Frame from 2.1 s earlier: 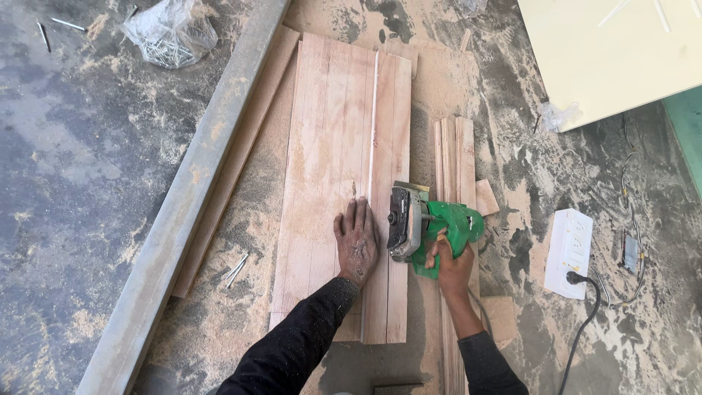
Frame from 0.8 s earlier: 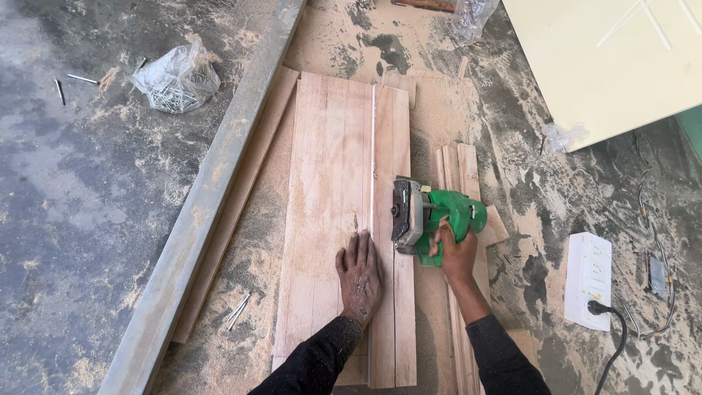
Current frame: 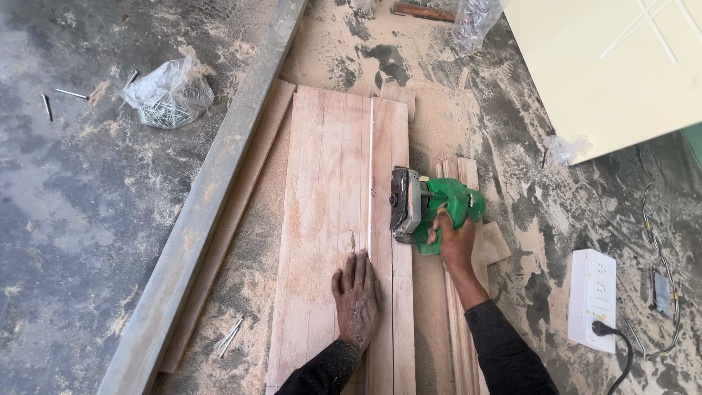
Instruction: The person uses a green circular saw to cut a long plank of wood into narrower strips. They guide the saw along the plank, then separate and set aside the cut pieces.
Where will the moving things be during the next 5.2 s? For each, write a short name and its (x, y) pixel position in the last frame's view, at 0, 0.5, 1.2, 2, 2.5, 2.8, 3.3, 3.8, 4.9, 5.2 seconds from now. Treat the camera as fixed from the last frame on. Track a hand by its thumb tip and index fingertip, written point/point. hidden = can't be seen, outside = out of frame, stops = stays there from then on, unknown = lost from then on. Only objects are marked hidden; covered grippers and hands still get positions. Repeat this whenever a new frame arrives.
green circular saw: (434, 207) (435, 190) (433, 172) (431, 153) (430, 138) (430, 132) (429, 121) (480, 126) (555, 256) (560, 254)
left hand: (372, 285)/(365, 258) (375, 288)/(365, 261) (377, 290)/(368, 266) (381, 292)/(369, 269) (379, 293)/(369, 271) (380, 295)/(370, 271) (382, 298)/(372, 277) (378, 291)/(369, 270) (378, 296)/(345, 253) (376, 293)/(350, 250)
right hand: (440, 212)/(437, 212) (439, 192)/(437, 194) (442, 175)/(440, 176) (442, 153)/(439, 155) (440, 137)/(437, 141) (440, 130)/(437, 133) (436, 119)/(434, 117) (508, 133)/(505, 126) (575, 270)/(567, 259) (549, 291)/(541, 285)

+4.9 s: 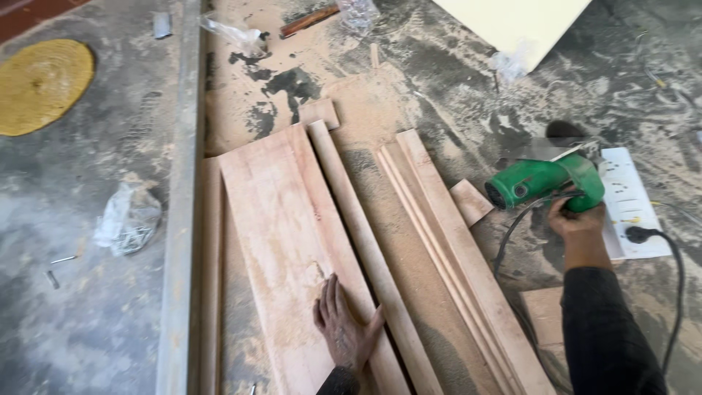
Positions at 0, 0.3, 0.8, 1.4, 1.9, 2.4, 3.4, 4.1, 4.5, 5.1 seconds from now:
narrow wooden strip: (371, 258) (371, 258) (383, 265) (394, 296) (407, 310) (486, 257) (480, 240) (345, 382) outside outside
narrow wooden strip: (346, 258) (346, 258) (335, 283) (362, 297) (394, 313) (475, 279) stops
left hand: (381, 305)/(332, 279) (378, 303)/(335, 275) (354, 322)/(322, 288) (380, 347)/(354, 315) (436, 358)/(389, 315) (369, 347)/(348, 312) (332, 366)/(277, 351) outside/(349, 359) outside outside
right hand: (592, 175)/(574, 169) (566, 216)/(556, 211) (406, 334)/(423, 295) outside/(443, 383) outside/(455, 394) (507, 366)/(555, 314) (526, 360)/(567, 326) outside/(480, 361) outside/(374, 387) (395, 363)/(410, 342)

